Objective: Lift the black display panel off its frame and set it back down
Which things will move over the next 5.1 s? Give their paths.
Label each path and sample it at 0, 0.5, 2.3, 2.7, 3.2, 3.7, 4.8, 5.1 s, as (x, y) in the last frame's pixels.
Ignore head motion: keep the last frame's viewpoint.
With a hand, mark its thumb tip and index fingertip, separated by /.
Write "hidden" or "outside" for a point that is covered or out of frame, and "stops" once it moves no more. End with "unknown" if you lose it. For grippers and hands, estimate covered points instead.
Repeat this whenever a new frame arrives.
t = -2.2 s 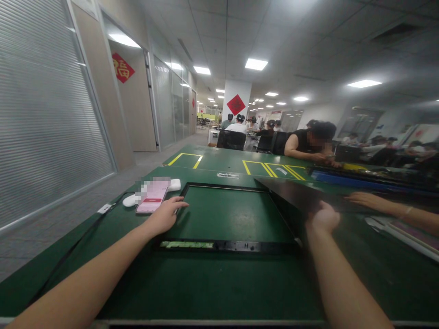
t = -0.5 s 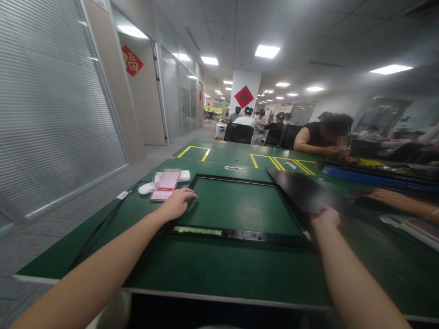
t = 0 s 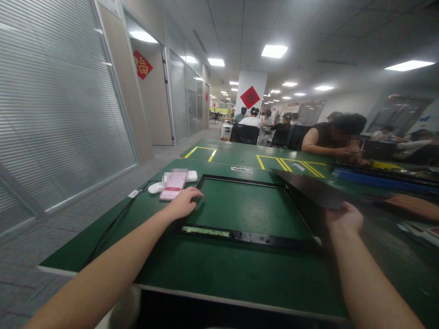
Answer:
black display panel: (314, 191) (288, 182) (241, 194) (239, 194) (234, 194) (239, 196) stops
left hand: (192, 204)/(205, 199) (204, 190)/(206, 187) (191, 183)/(195, 178) (192, 183)/(195, 177) (189, 178)/(189, 174) (195, 184)/(193, 179) (199, 186)/(196, 182) (199, 188)/(197, 182)
right hand: (340, 203)/(343, 199) (334, 196)/(335, 191) (300, 202)/(293, 204) (300, 204)/(295, 199) (300, 203)/(296, 194) (302, 204)/(298, 197) stops

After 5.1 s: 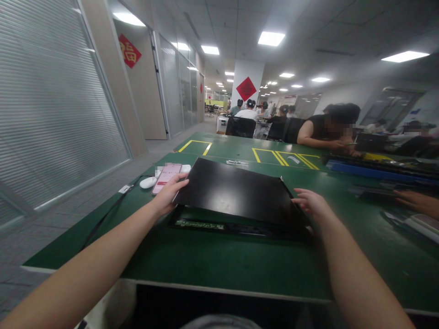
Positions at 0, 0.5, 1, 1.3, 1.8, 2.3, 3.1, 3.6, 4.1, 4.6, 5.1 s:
left hand: (192, 182)/(190, 176) (189, 181)/(190, 173) (192, 182)/(194, 175) (193, 183)/(194, 176) (193, 184)/(195, 177) (195, 185)/(196, 178) (196, 188)/(196, 179) stops
right hand: (298, 197)/(293, 190) (297, 196)/(292, 191) (299, 196)/(294, 192) (297, 197)/(293, 192) (295, 198)/(291, 194) (294, 201)/(291, 196) stops

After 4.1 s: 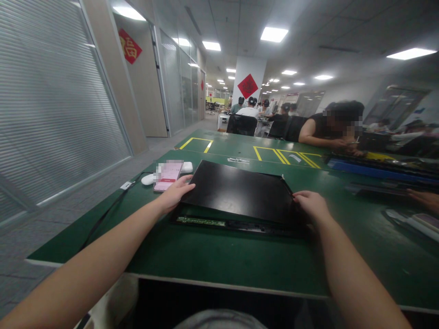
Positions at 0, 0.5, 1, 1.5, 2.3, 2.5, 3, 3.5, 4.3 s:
left hand: (198, 186)/(198, 177) (198, 187)/(198, 177) (198, 186)/(198, 177) (198, 191)/(197, 181) (199, 197)/(198, 189) (198, 198)/(198, 189) (196, 198)/(197, 189) (198, 199)/(198, 188) (195, 216)/(206, 199)

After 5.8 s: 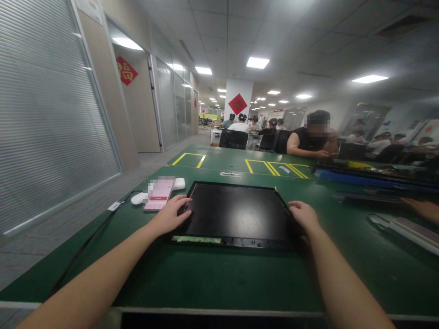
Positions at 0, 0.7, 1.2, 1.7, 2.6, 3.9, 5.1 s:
black display panel: (235, 212) (235, 211) (234, 211) (234, 211) (235, 208) (235, 204) (286, 184)
left hand: (191, 211)/(192, 201) (183, 211)/(190, 203) (183, 211)/(191, 204) (184, 210)/(191, 205) (190, 208)/(186, 196) (188, 204)/(190, 187) (197, 218)/(198, 201)
right hand: (291, 209)/(287, 206) (287, 217)/(286, 209) (292, 220)/(286, 209) (291, 220)/(284, 210) (287, 219)/(284, 210) (285, 206)/(283, 205) (322, 197)/(319, 196)

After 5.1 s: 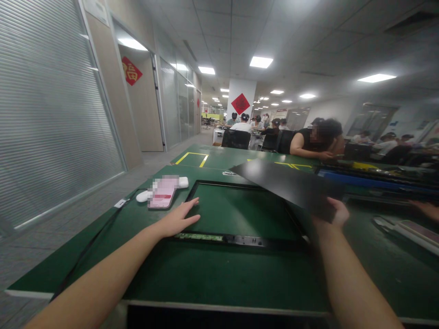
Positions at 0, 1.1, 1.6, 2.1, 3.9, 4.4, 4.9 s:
black display panel: (289, 185) (310, 199) (310, 198) (309, 198) (264, 186) (250, 196) (237, 196)
left hand: (201, 217)/(202, 199) (200, 222)/(202, 201) (200, 222)/(201, 200) (200, 224)/(202, 203) (191, 194)/(191, 187) (187, 198)/(192, 191) (181, 196)/(188, 185)
right hand: (326, 198)/(323, 197) (322, 210)/(330, 211) (318, 206)/(323, 207) (319, 211)/(325, 211) (315, 198)/(316, 196) (308, 198)/(311, 197) (290, 204)/(289, 199)

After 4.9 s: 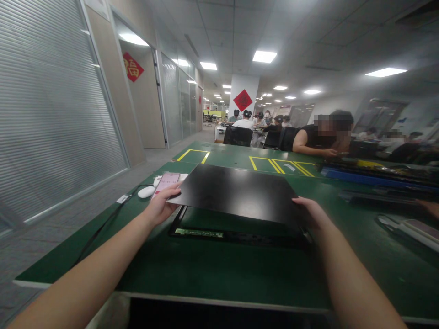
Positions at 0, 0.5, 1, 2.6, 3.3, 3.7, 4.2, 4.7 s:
black display panel: (237, 193) (243, 184) (245, 187) (242, 198) stops
left hand: (181, 192)/(188, 181) (190, 197)/(192, 180) (194, 201)/(195, 183) (198, 210)/(194, 188) stops

